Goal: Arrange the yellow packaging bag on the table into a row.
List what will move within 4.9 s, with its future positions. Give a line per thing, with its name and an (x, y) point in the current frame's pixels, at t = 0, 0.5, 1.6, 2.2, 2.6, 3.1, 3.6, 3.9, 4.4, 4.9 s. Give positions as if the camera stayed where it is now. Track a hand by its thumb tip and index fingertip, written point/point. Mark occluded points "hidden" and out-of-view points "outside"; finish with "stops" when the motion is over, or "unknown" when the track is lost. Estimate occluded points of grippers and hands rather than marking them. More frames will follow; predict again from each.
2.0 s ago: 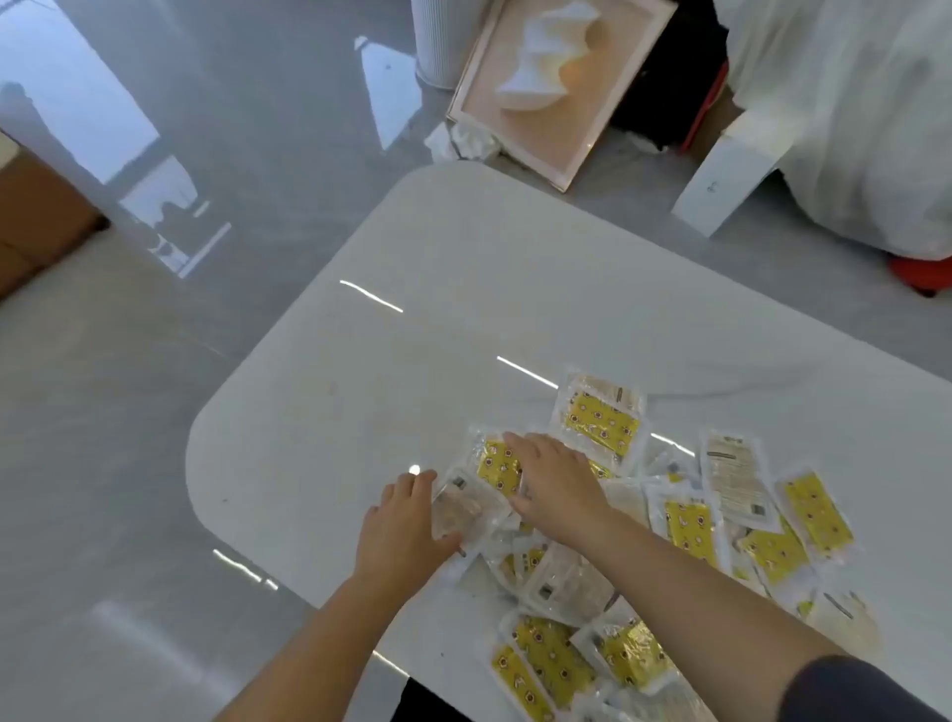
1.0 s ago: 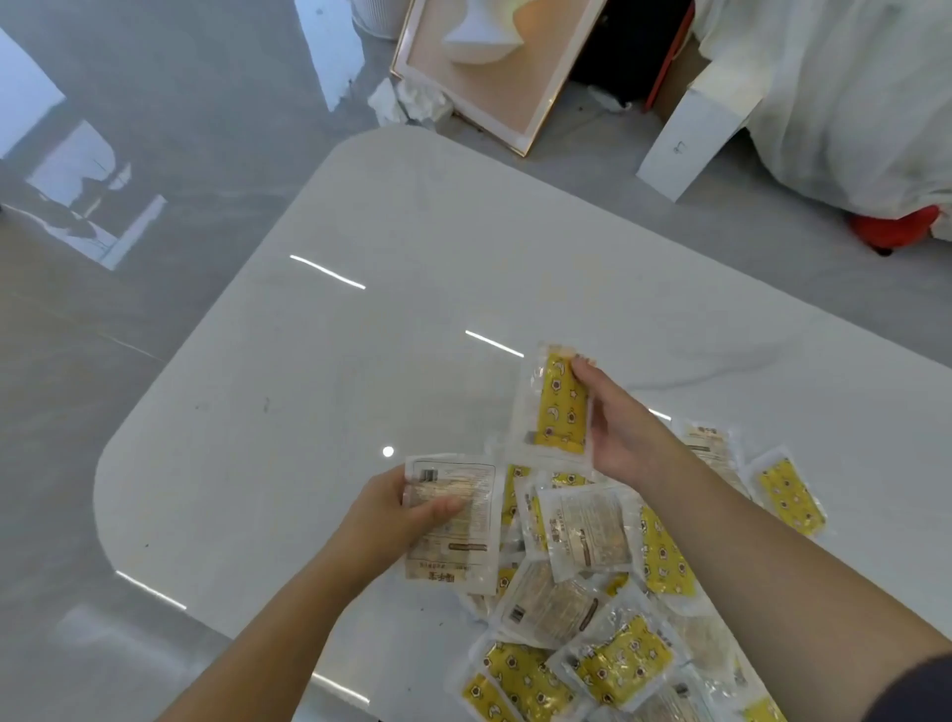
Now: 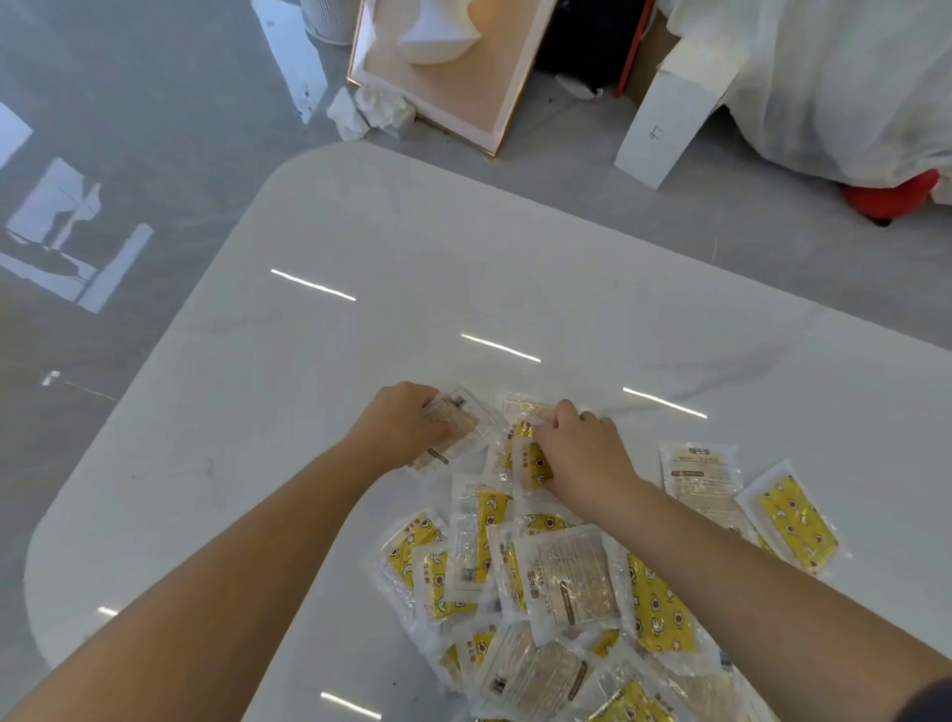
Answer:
yellow packet with beige printed back: (454, 429) (469, 422) (561, 434) (420, 242) (423, 256) stops
yellow patterned packet: (528, 454) (555, 422) (636, 395) (502, 258) (494, 263) stops
yellow patterned packet: (482, 533) (482, 533) (482, 533) (482, 533) (482, 533) (482, 533) (492, 520) (442, 492) (446, 531) (450, 546)
yellow patterned packet: hidden (559, 494) (559, 494) (559, 494) (559, 494) (559, 494) (556, 467) (564, 471) (552, 480) (572, 523)
left hand: (446, 422)/(448, 422) (466, 421)/(454, 413) (541, 417)/(546, 407) (414, 225)/(394, 217) (399, 238)/(376, 222) (457, 501)/(443, 468) (476, 494)/(462, 515) (413, 466)/(414, 484) (449, 515)/(443, 512) (461, 518)/(456, 520)
right hand: (555, 468)/(541, 437) (550, 439)/(562, 413) (631, 370)/(650, 378) (514, 246)/(520, 252) (530, 266)/(544, 267) (543, 492)/(538, 455) (546, 481)/(567, 412) (558, 477)/(583, 459) (556, 478)/(549, 451) (560, 539)/(563, 514)

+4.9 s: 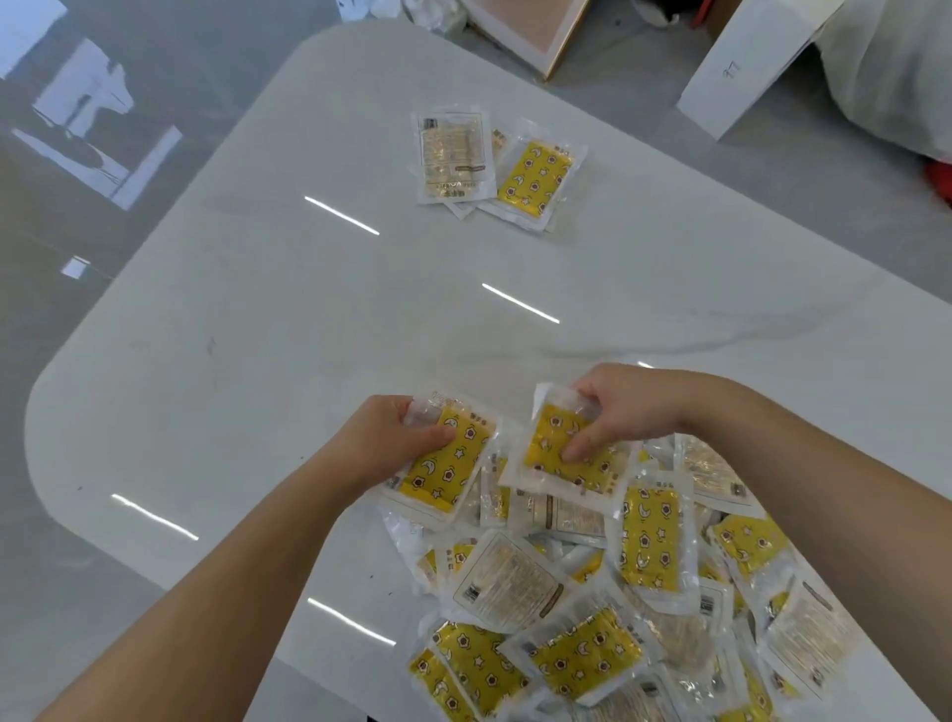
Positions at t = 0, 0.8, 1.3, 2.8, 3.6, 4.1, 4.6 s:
yellow patterned packet: (443, 457) (459, 484) (526, 491) (575, 182) stops
yellow patterned packet: (573, 450) (611, 366) (636, 362) (662, 222) stops
yellow patterned packet: (650, 537) (650, 537) (650, 537) (650, 537) (650, 497) (744, 418) (819, 437)
left hand: (458, 427)/(452, 429) (490, 470)/(485, 438) (562, 464)/(551, 453) (597, 267)/(600, 244) (664, 441)/(647, 451) (636, 354)/(633, 378) (700, 443)/(746, 399)
right hand: (558, 460)/(564, 440) (596, 371)/(598, 353) (623, 358)/(626, 346) (674, 328)/(682, 302) (673, 480)/(660, 473) (753, 426)/(712, 410) (801, 439)/(795, 424)

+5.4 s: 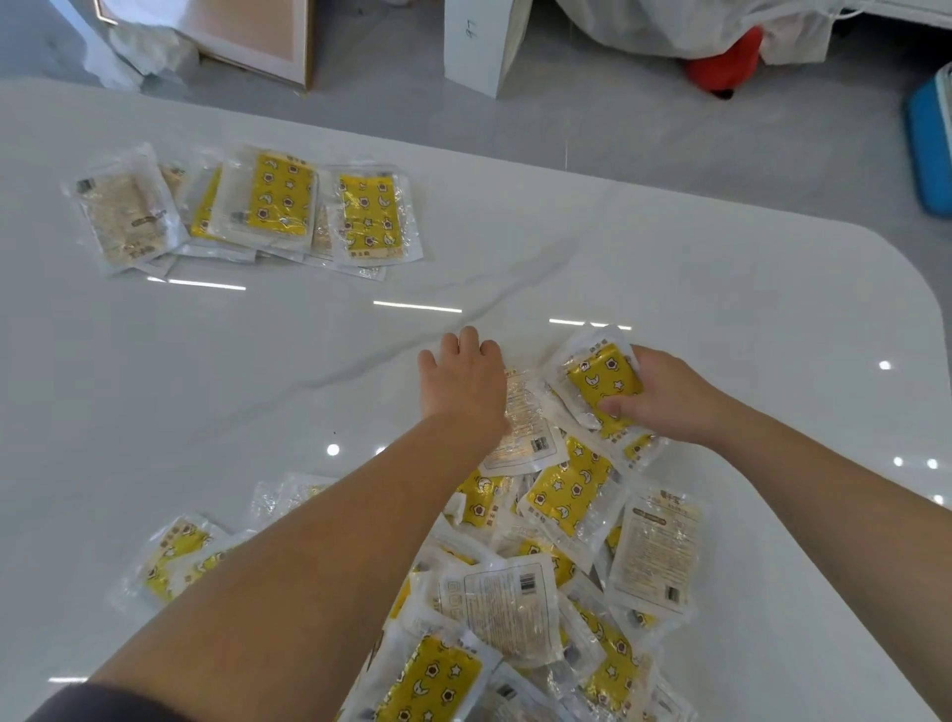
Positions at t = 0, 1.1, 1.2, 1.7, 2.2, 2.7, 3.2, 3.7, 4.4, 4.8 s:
yellow patterned packet: (604, 387) (338, 180) (307, 168) (298, 164) (334, 200) stops
yellow packet with beige printed back: (521, 424) (195, 207) (166, 210) (125, 200) (116, 203) (116, 203) (116, 203) (116, 203) (116, 203) hidden
yellow patterned packet: (229, 576) (229, 576) (229, 576) (229, 576) (229, 576) (229, 576) (214, 567) (215, 581) (8, 390) outside
yellow patterned packet: (331, 541) (331, 541) (331, 541) (331, 541) (331, 541) (318, 543) (321, 540) (323, 549) (193, 355) (135, 208)
left hand: (505, 413)/(481, 353) (141, 146)/(162, 153) (102, 152)/(126, 152) (98, 185)/(63, 149) (208, 291)/(203, 256) (243, 587)/(230, 518) (204, 578)/(195, 549) (187, 611)/(214, 565) (14, 394)/outside (2, 207)/outside
right hand: (593, 402)/(596, 375) (292, 175)/(331, 186) (258, 162)/(306, 173) (274, 165)/(301, 167) (342, 214)/(368, 191) (287, 535)/(283, 460) (307, 550)/(296, 503) (284, 525)/(271, 514) (203, 309)/(219, 299) (159, 202)/(172, 196)

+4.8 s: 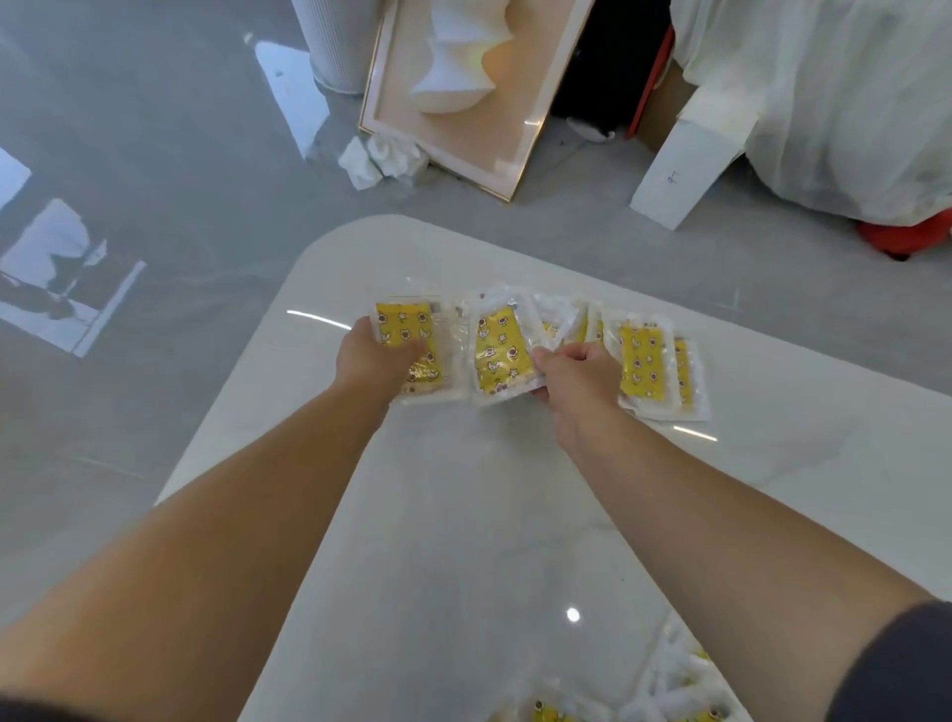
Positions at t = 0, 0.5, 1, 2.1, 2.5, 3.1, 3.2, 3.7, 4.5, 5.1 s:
yellow patterned packet: (409, 342) (418, 309) (405, 316) stops
yellow patterned packet: (503, 350) (487, 316) stops
yellow patterned packet: hidden hidden hidden outside (720, 664) (784, 645) (805, 640) (709, 443) (625, 362) (630, 357)
yellow packet with beige printed back: outside outside outside outside outside (845, 682) (855, 672) (784, 469) (805, 402) (739, 391)
left hand: (421, 340)/(406, 328) (395, 324)/(381, 311) (549, 496)/(551, 467) (744, 661)/(730, 662) (737, 605)/(686, 591) (777, 588)/(763, 594) (809, 581)/(798, 588) (703, 394)/(675, 408) (624, 315)/(615, 315) (686, 349)/(686, 320)
right hand: (533, 353)/(555, 356) (528, 346)/(529, 341) (626, 536)/(625, 538) outside (829, 702)/(820, 682) (834, 613)/(796, 579) (832, 612)/(804, 600) (823, 447)/(820, 445) (892, 357)/(876, 369) (789, 388)/(787, 400)

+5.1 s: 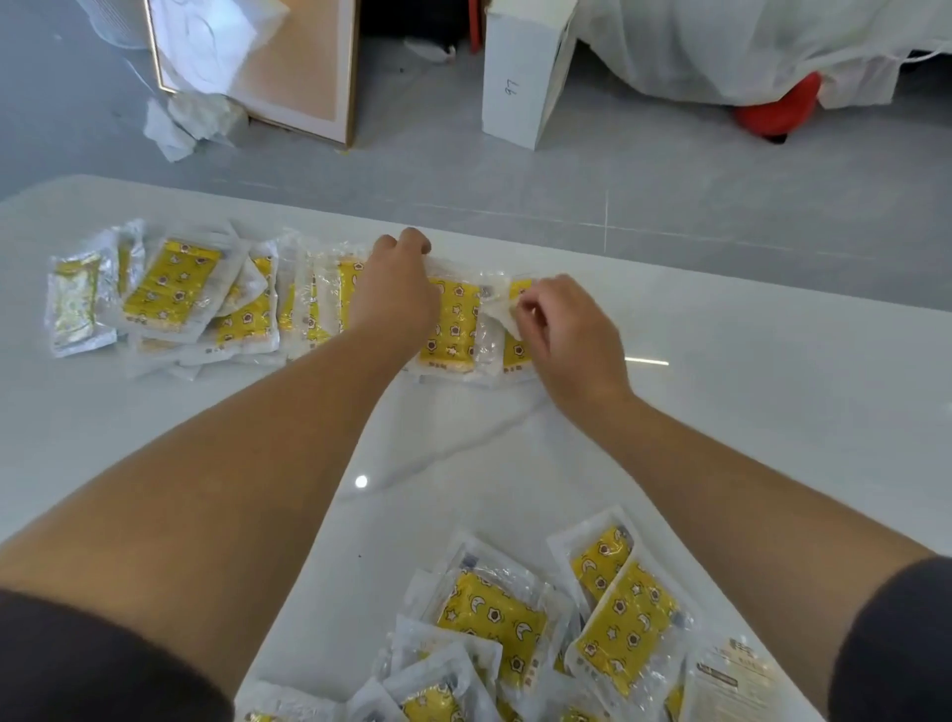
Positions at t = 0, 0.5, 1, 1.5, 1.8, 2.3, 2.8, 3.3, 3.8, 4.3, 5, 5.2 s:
yellow packet with beige printed back: (513, 316) (543, 325) stops
yellow patterned packet: (492, 622) (492, 622) (529, 637) (524, 614) (522, 602) (470, 511) (505, 414) (542, 415) (596, 361) (687, 350) stops
yellow patterned packet: (629, 627) (629, 627) (626, 651) (614, 615) (630, 591) (702, 425) (683, 339) (700, 354) (711, 342) (748, 354) stops
yellow packet with beige printed back: (732, 685) (732, 685) (732, 685) (732, 685) (732, 685) (732, 685) (732, 685) (732, 685) (732, 685) (732, 685) outside outside
left hand: (419, 279)/(421, 243) (482, 385)/(484, 335) (560, 685)/(556, 572) (528, 678)/(532, 568) (532, 641)/(538, 590) (524, 452)/(506, 452) (528, 343)/(505, 334) (588, 345)/(577, 337) (575, 290)/(601, 291) (643, 312)/(647, 283) outside/(653, 681) outside/(661, 682)
right hand: (520, 304)/(527, 317) (554, 379)/(532, 340) (640, 679)/(573, 570) (628, 633)/(569, 525) (636, 623)/(614, 547) (676, 423)/(689, 412) (677, 343)/(687, 336) (724, 329)/(741, 311) (738, 343)/(732, 343) (792, 373)/(801, 349) outside/(696, 679) outside/(722, 678)

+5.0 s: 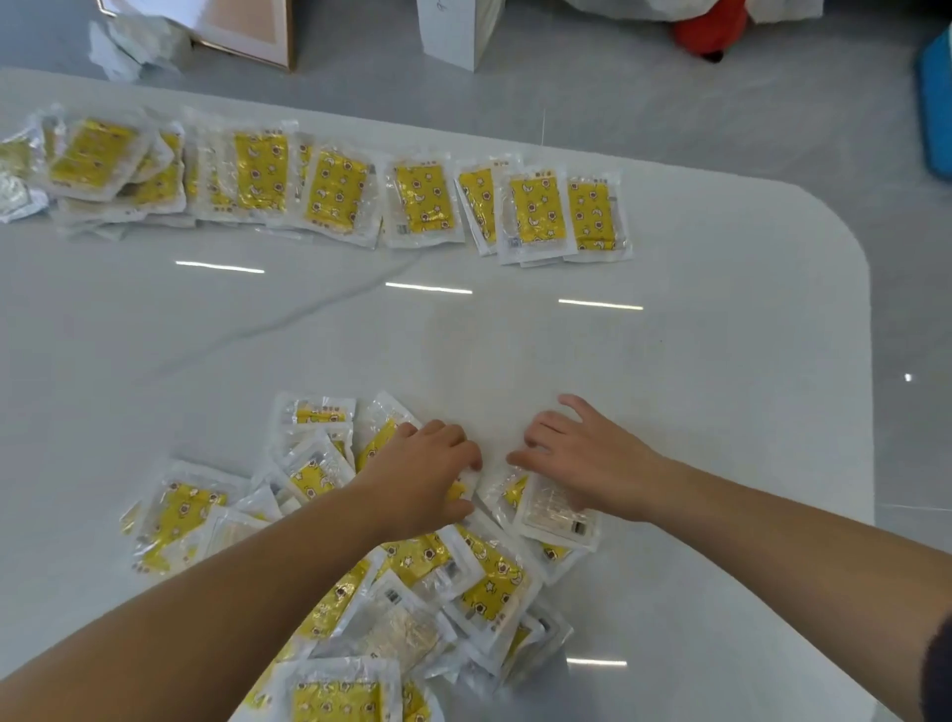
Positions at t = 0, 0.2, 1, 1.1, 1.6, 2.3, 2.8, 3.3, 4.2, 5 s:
yellow patterned packet: (432, 494) (432, 494) (432, 494) (432, 494) (441, 486) (448, 499) (443, 419) (526, 243) (602, 204) (598, 205)
yellow packet with beige printed back: (559, 509) (558, 507) (470, 427) (468, 458) (504, 476) (549, 516) (583, 404) (628, 225) (695, 233) (695, 230)
left hand: (479, 496)/(485, 456) (485, 503)/(492, 457) (399, 484)/(414, 433) (407, 511)/(428, 446) (431, 490)/(428, 455) (438, 524)/(438, 472) (427, 368)/(424, 363) (499, 195)/(469, 197) (560, 174)/(540, 183) (432, 383)/(405, 376)
right hand: (589, 504)/(528, 463) (585, 497)/(546, 460) (496, 450)/(497, 453) (492, 470)/(483, 466) (502, 456)/(478, 432) (552, 486)/(534, 481) (563, 387)/(583, 374) (626, 213)/(637, 199) (697, 208)/(713, 201) (544, 352)/(538, 326)

